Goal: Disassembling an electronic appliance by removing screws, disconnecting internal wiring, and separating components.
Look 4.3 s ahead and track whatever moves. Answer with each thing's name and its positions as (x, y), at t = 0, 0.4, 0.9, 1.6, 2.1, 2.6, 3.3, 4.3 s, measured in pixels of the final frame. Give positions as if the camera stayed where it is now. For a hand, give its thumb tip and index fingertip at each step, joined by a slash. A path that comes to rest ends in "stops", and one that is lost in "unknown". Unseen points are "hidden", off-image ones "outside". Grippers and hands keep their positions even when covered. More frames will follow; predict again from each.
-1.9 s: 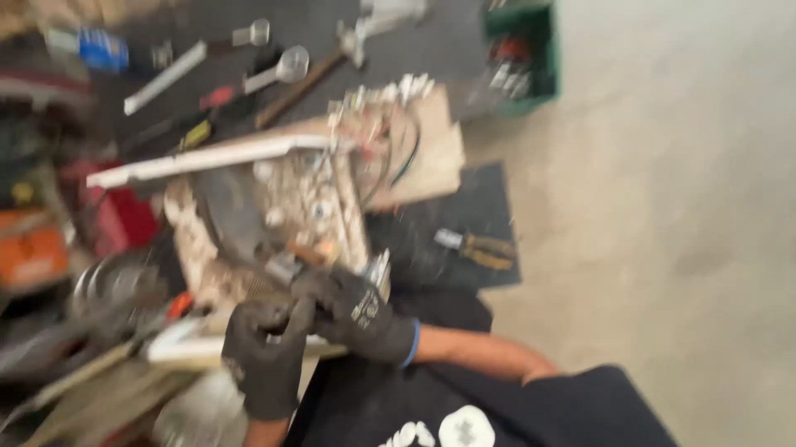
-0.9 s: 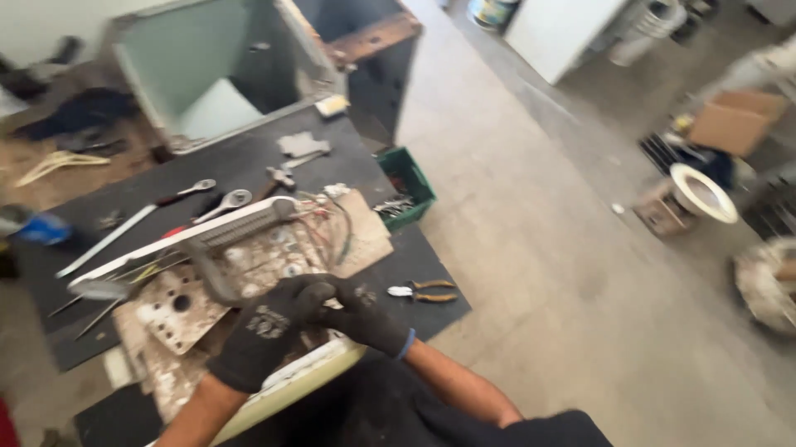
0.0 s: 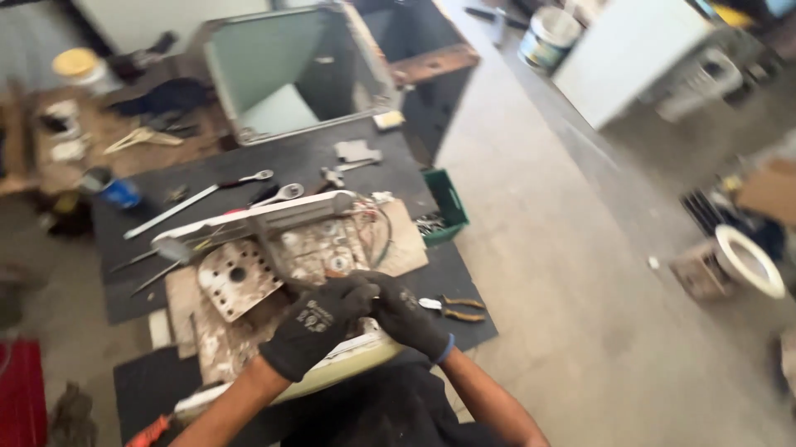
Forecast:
red-shafted screwdriver with black handle: (371, 302) (371, 293) (367, 290) (361, 298) (367, 281) (356, 287) (343, 293) (381, 181)
left hand: (366, 308)/(358, 288) (369, 282)/(357, 278) (374, 285)/(362, 276) (352, 306)/(346, 309) (377, 288)/(365, 266) (358, 285)/(343, 294) (354, 274)/(362, 297) (360, 312)/(338, 314)
right hand: (358, 304)/(354, 280) (359, 298)/(354, 259) (371, 299)/(350, 251) (369, 300)/(326, 259) (384, 280)/(341, 252) (381, 297)/(335, 284) (370, 277)/(330, 288) (404, 191)/(402, 182)

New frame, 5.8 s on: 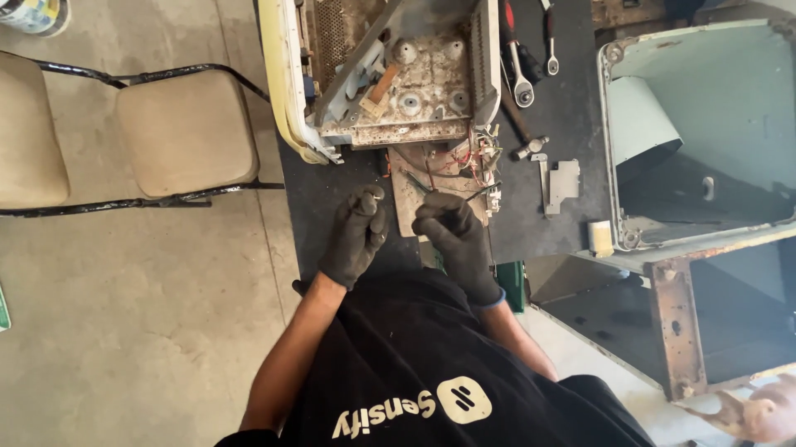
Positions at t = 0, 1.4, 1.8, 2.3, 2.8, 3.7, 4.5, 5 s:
red-shafted screwdriver with black handle: (430, 181) (430, 181) (430, 181) (430, 181) (430, 181) (430, 181) (434, 192) (447, 204)
small metal screw: (377, 195) (418, 214) hidden hidden hidden hidden hidden hidden
left hand: (378, 198)/(382, 197) (420, 218)/(416, 207) (436, 232)/(441, 224) (411, 208)/(415, 200) (396, 180)/(400, 180) (377, 180)/(386, 167) (317, 201)/(319, 189) (285, 222)/(287, 208)
right hand: (420, 222)/(423, 202) (411, 221)/(414, 212) (491, 201)/(490, 206) (536, 202)/(544, 202) (568, 69)/(570, 68) (567, 81)/(567, 76) (434, 216)/(440, 203) (451, 217)/(454, 208)

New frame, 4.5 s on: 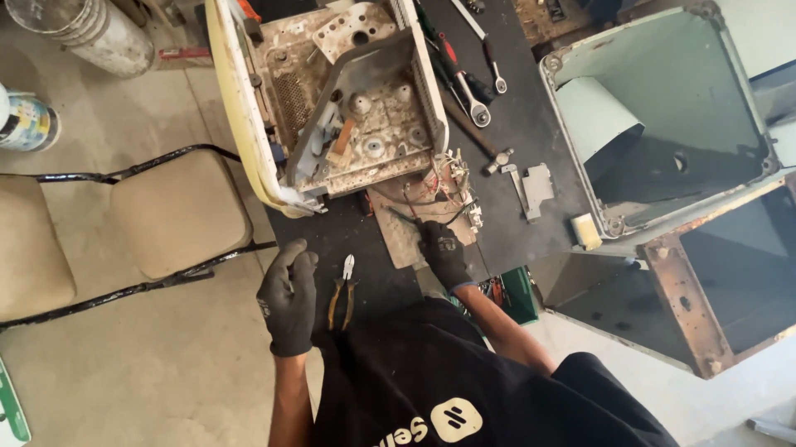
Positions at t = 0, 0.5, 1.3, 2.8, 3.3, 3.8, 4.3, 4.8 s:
red-shafted screwdriver with black handle: (418, 221) (430, 230) (356, 294) (408, 282) (414, 249) (407, 213) (394, 122) (373, 111)
left hand: (302, 254)/(303, 243) (277, 281)/(277, 266) (65, 312)/(79, 298) (319, 92)/(330, 96) (330, 36)/(343, 40) (353, 76)/(354, 67) (355, 67)/(366, 69) (348, 64)/(368, 70)
right hand: (422, 243)/(426, 230) (436, 241)/(438, 233) (339, 305)/(347, 316) (367, 290)/(376, 288) (396, 262)/(410, 262) (394, 229)/(410, 246) (387, 139)/(413, 143) (364, 125)/(392, 114)

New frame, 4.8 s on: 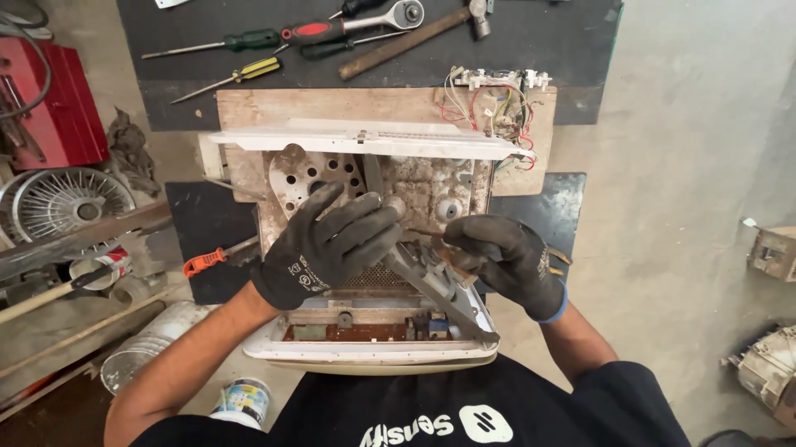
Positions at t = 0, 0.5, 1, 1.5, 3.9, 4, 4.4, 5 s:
red-shafted screwdriver with black handle: (458, 240) (451, 244) (443, 259) (422, 271) hidden hidden (401, 263) (455, 284)
left hand: (385, 247)/(396, 222) (388, 253)/(395, 225) (374, 240)/(382, 225) (255, 331)/(255, 315) unknown
right hand: (474, 257)/(471, 218) (468, 269)/(459, 225) (449, 280)/(427, 255) (422, 279)/(426, 271) (426, 270)/(435, 254) (433, 256)/(436, 266) (405, 259)/(421, 260) (434, 307)/(419, 276)

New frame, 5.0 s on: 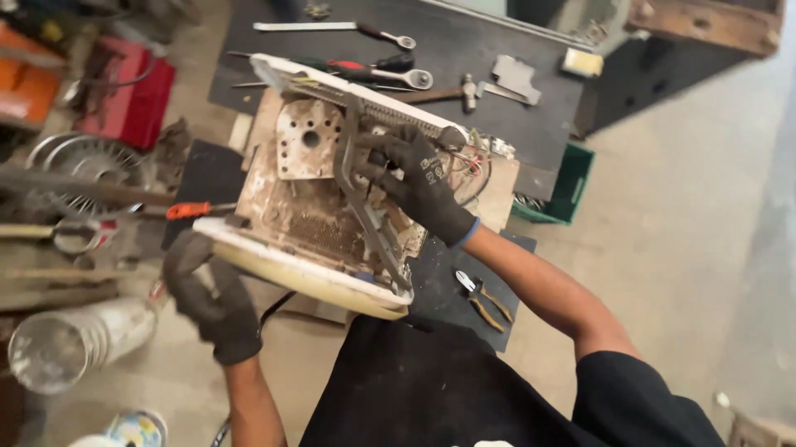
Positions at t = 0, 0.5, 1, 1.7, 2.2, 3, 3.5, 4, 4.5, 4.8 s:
red-shafted screwdriver with black handle: (379, 161) (360, 179) (363, 177) (360, 183) (368, 165) (349, 184) (358, 174) (350, 181) (357, 175) (357, 171)
left hand: (209, 262)/(206, 243) (341, 177)/(341, 160) (357, 182)/(348, 157) (373, 187)/(349, 170) (382, 168)/(350, 150) (363, 178)/(341, 188) (360, 165)/(300, 163) (366, 169)/(306, 170) (362, 176)/(316, 170) (359, 175)/(311, 171)
right hand: (359, 169)/(356, 150) (353, 180)/(341, 171) (365, 179)/(356, 165) (384, 171)/(376, 161) (373, 179)/(348, 173) (362, 202)/(338, 200) (393, 115)/(341, 164) (352, 158)/(336, 147) (366, 188)/(353, 169) (373, 182)/(340, 169)

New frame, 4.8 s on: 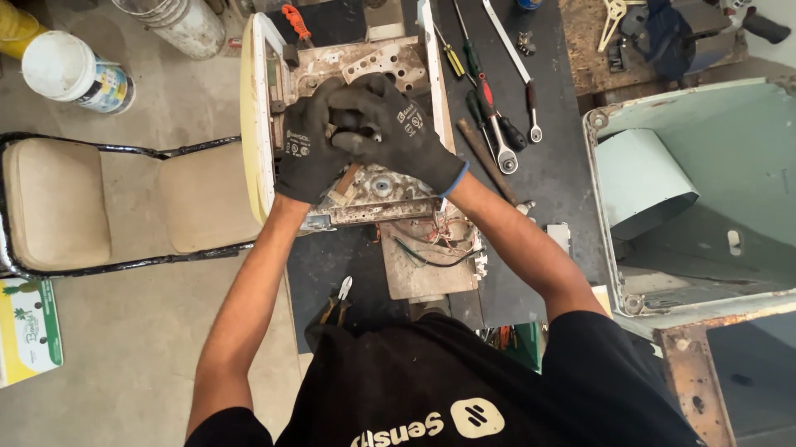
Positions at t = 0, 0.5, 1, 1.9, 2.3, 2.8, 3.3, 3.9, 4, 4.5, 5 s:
red-shafted screwdriver with black handle: (350, 123) (353, 120) (348, 119) (249, 128) (254, 123) (249, 127) (256, 123) (259, 122) (256, 123) (304, 176) (416, 135)
left hand: (355, 131)/(336, 87) (373, 140)/(335, 78) (362, 133)/(337, 83) (217, 120)/(178, 108) (224, 118)/(202, 103) (213, 115)/(191, 108) (220, 117)/(199, 101) (220, 115)/(203, 100) (228, 113)/(229, 113) (322, 171)/(314, 164) (367, 141)/(374, 133)
right hand: (339, 136)/(332, 100) (349, 132)/(348, 103) (347, 123)/(335, 96) (355, 149)/(357, 143) (358, 151)/(363, 144) (410, 125)/(411, 130) (555, 56)/(550, 67) (556, 66)/(554, 67) (555, 80)/(553, 83) (519, 158)/(512, 146) (436, 134)/(440, 105)

